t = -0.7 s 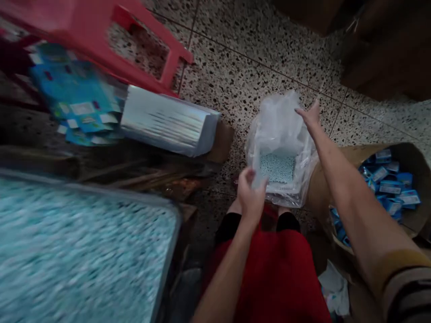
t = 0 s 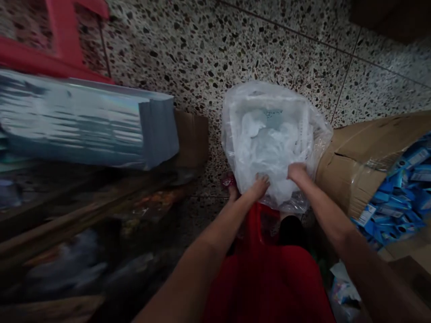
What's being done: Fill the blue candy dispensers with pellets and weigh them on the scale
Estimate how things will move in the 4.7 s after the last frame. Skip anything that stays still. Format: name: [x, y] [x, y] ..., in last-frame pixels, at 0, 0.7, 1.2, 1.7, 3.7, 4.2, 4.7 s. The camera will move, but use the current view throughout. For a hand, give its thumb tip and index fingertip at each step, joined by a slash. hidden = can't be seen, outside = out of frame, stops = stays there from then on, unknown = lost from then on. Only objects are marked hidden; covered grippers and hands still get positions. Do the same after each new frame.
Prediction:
translucent plastic pellet bag: [273, 148] [269, 147] [269, 147] [270, 143] [280, 160] stops
left hand: [267, 190]/[273, 187] [259, 149]/[258, 144] [248, 124]/[250, 124] [256, 137]/[255, 129] [232, 264]/[238, 249] [229, 318]/[236, 296] outside
right hand: [288, 144]/[282, 141] [266, 152]/[265, 153] [286, 136]/[284, 135] [277, 135]/[274, 126] [259, 172]/[260, 164] unknown

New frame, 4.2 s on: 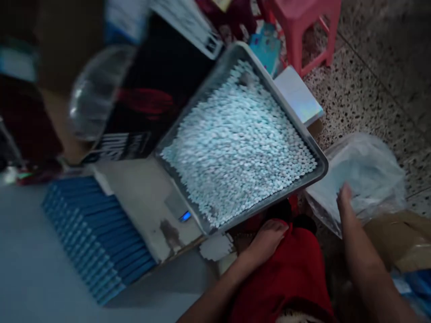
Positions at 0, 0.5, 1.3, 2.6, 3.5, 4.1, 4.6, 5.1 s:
round steel bowl: [98, 92] [98, 92] [98, 92] [98, 92] [65, 83] hidden hidden outside
open shallow cardboard box: [135, 81] [135, 81] [135, 81] [135, 81] [104, 37] [109, 25] [94, 54] [47, 47]
left hand: [283, 237]/[289, 231] [169, 266]/[175, 255] [170, 240]/[177, 229] outside outside unknown

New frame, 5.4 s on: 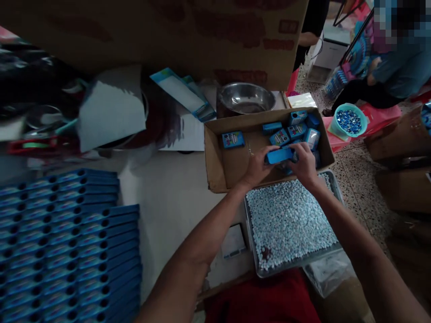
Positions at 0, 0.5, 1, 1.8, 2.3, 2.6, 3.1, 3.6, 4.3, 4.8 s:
blue candy dispenser: [279, 156] [265, 199] [268, 214] [274, 235] [278, 238] [270, 219] [274, 216] [277, 228] [275, 218] [269, 217]
blue candy dispenser: [290, 166] [300, 194] [296, 207] [283, 232] [282, 236] [272, 223] [275, 221] [278, 234] [274, 226] [270, 226]
left hand: [282, 165]/[279, 152] [254, 188]/[260, 185] unknown
right hand: [289, 158]/[289, 147] [300, 193]/[308, 172] [296, 208]/[295, 202] [276, 237]/[282, 219] [286, 229]/[285, 226] [298, 208]/[304, 201] [303, 201]/[296, 204] [310, 217]/[299, 228] [316, 207]/[307, 210] [287, 192]/[287, 196]

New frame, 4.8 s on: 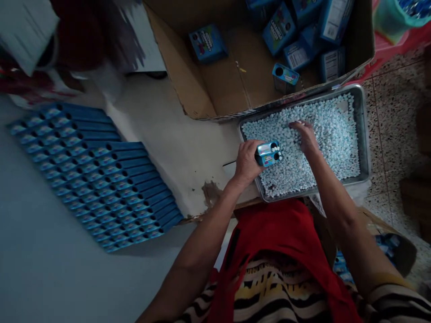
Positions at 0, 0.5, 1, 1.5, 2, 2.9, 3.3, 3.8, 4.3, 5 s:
blue candy dispenser: [268, 149] [272, 146] [274, 142] [292, 148] [286, 139] [264, 141] [254, 147] [208, 139] stops
blue candy dispenser: [271, 160] [276, 157] [279, 154] [301, 158] [297, 154] [297, 154] [297, 154] [297, 154] [299, 154] [271, 154]
left hand: [267, 161]/[265, 144] [277, 159]/[272, 140] [288, 164]/[273, 138] [300, 174]/[294, 141] [291, 146]/[286, 131] [266, 144]/[263, 136] [258, 153]/[251, 142] [223, 143]/[190, 138] [292, 154]/[301, 146] [280, 158]/[273, 148]
right hand: [291, 119]/[291, 126] [298, 148]/[280, 154] [325, 139]/[332, 135] [328, 129]/[321, 132] [348, 94]/[320, 110] [323, 104]/[321, 115] [322, 113]/[323, 122] [367, 121]/[354, 134] [349, 133]/[324, 147] [299, 159]/[307, 144]

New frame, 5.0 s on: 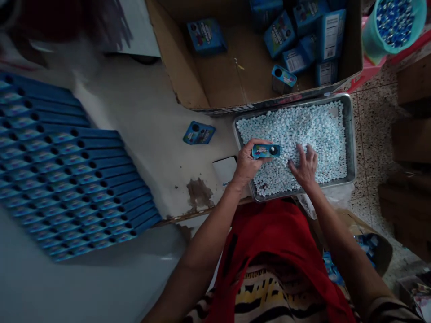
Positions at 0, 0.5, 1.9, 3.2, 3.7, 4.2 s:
blue candy dispenser: [266, 152] [274, 157] [170, 173] [170, 169] stops
blue candy dispenser: [205, 37] [205, 37] [205, 37] [235, 78] [276, 130] [303, 164]
blue candy dispenser: [284, 79] [284, 79] [284, 77] [300, 148] [303, 168] hidden
left hand: [275, 155]/[268, 145] [270, 162]/[275, 152] [179, 166]/[160, 175] [216, 48]/[233, 64] unknown
right hand: [292, 159]/[300, 145] [316, 141]/[304, 148] [283, 86]/[290, 63] [304, 151]/[312, 139] [306, 174]/[310, 164] unknown

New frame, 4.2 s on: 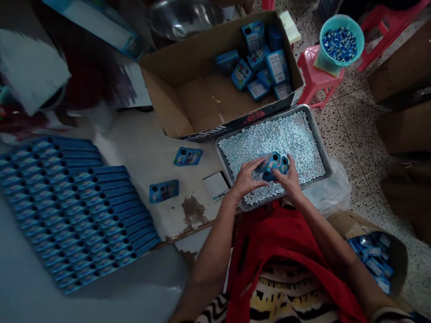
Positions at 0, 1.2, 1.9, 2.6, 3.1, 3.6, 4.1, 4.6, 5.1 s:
blue candy dispenser: [271, 166] [238, 159] [247, 165] [246, 159] [242, 161] [246, 160] [245, 152] [237, 157] [249, 159]
blue candy dispenser: hidden [244, 165] [250, 172] [249, 168] [245, 170] [248, 169] [247, 162] [239, 166] [251, 166]
left hand: [271, 178]/[267, 161] [252, 171]/[233, 159] [260, 176]/[250, 158] [256, 174]/[246, 156] [244, 175]/[236, 161] [250, 172]/[243, 156] [256, 169]/[246, 151] [252, 171]/[234, 151] [253, 167]/[250, 151]

